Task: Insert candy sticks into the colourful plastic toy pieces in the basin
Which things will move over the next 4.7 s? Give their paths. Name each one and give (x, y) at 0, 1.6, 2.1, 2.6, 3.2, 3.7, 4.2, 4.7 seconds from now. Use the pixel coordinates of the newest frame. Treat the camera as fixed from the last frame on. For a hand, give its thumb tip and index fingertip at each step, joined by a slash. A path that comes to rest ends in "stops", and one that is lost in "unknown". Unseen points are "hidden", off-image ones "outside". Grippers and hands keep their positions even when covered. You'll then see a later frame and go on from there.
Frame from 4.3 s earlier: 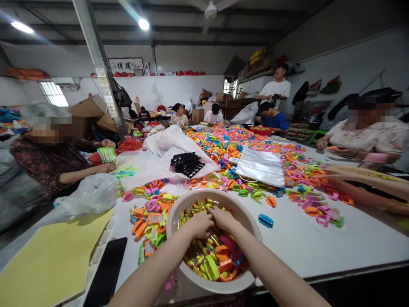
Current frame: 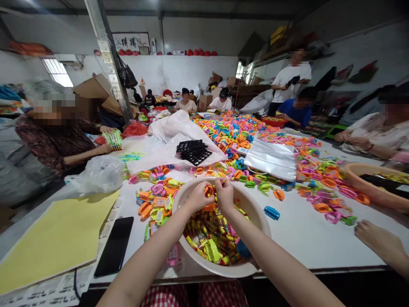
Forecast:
orange plastic toy piece: (209, 191) (181, 180) hidden hidden hidden hidden hidden hidden
orange plastic toy piece: (209, 206) (209, 206) (209, 206) (211, 205) (206, 185) (207, 185) (210, 191) (210, 191)
left hand: (212, 196)/(213, 190) (186, 175)/(176, 173) (180, 180)/(169, 173) (213, 210)/(212, 208) (208, 185)/(205, 184) (211, 189)/(208, 181) (214, 194)/(210, 187) (213, 195)/(209, 188)

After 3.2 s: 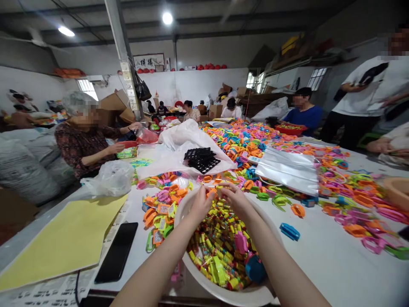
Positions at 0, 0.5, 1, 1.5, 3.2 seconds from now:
left hand: (213, 193)/(210, 193) (216, 198)/(213, 190) (220, 204)/(215, 196) (219, 205)/(214, 197) (222, 207)/(215, 187)
right hand: (221, 189)/(219, 186) (222, 183)/(220, 188) (222, 184)/(222, 191) (221, 183)/(218, 189) (221, 185)/(219, 195)

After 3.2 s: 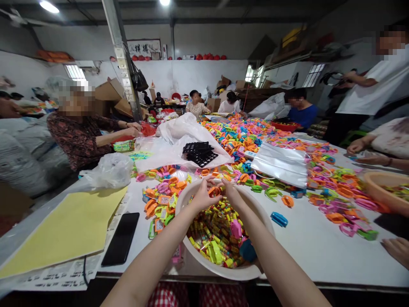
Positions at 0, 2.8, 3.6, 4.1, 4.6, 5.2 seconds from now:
pink plastic toy piece: (236, 229) (236, 231) (201, 176) (195, 177) (201, 177) (210, 182)
left hand: (221, 197)/(214, 179) (230, 226)/(228, 227) (207, 179)/(200, 170) (200, 174)/(193, 172) (209, 180)/(199, 176) (211, 187)/(212, 178)
right hand: (220, 178)/(218, 186) (210, 194)/(210, 193) (219, 179)/(217, 177) (217, 173)/(213, 176) (201, 182)/(200, 178) (219, 170)/(216, 178)

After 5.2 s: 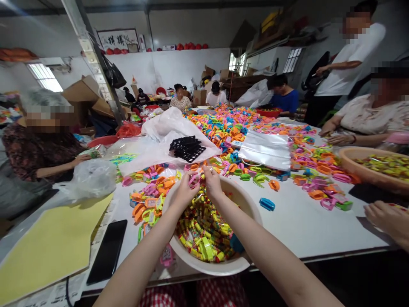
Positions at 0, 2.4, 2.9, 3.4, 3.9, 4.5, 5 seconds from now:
pink plastic toy piece: (194, 179) (198, 182) (191, 182) (173, 179) hidden hidden hidden
left hand: (198, 183)/(197, 174) (204, 187)/(202, 178) (194, 183)/(194, 175) (177, 179)/(169, 170) (189, 183)/(182, 167) (225, 225)/(239, 218) (221, 194)/(220, 190)
right hand: (204, 165)/(202, 173) (200, 169)/(202, 168) (195, 177)/(197, 177) unknown

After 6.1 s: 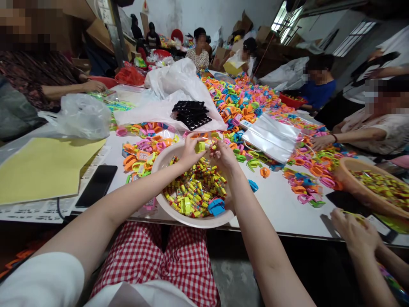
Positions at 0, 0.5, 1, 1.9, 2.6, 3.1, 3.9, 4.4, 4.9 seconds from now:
lime green plastic toy piece: (202, 148) (202, 150) (205, 152) (203, 153) (201, 151) (176, 133) hidden hidden hidden
blue plastic toy piece: (217, 207) (217, 207) (217, 207) (217, 207) (217, 207) (217, 207) (217, 207) (217, 207) (214, 199)
left hand: (207, 150)/(204, 141) (206, 154)/(208, 144) (208, 157)/(211, 146) (209, 155)/(210, 144) (204, 152)/(205, 144) (179, 135)/(178, 128) (203, 191)/(206, 185) (210, 219)/(208, 205) (212, 205)/(215, 201)

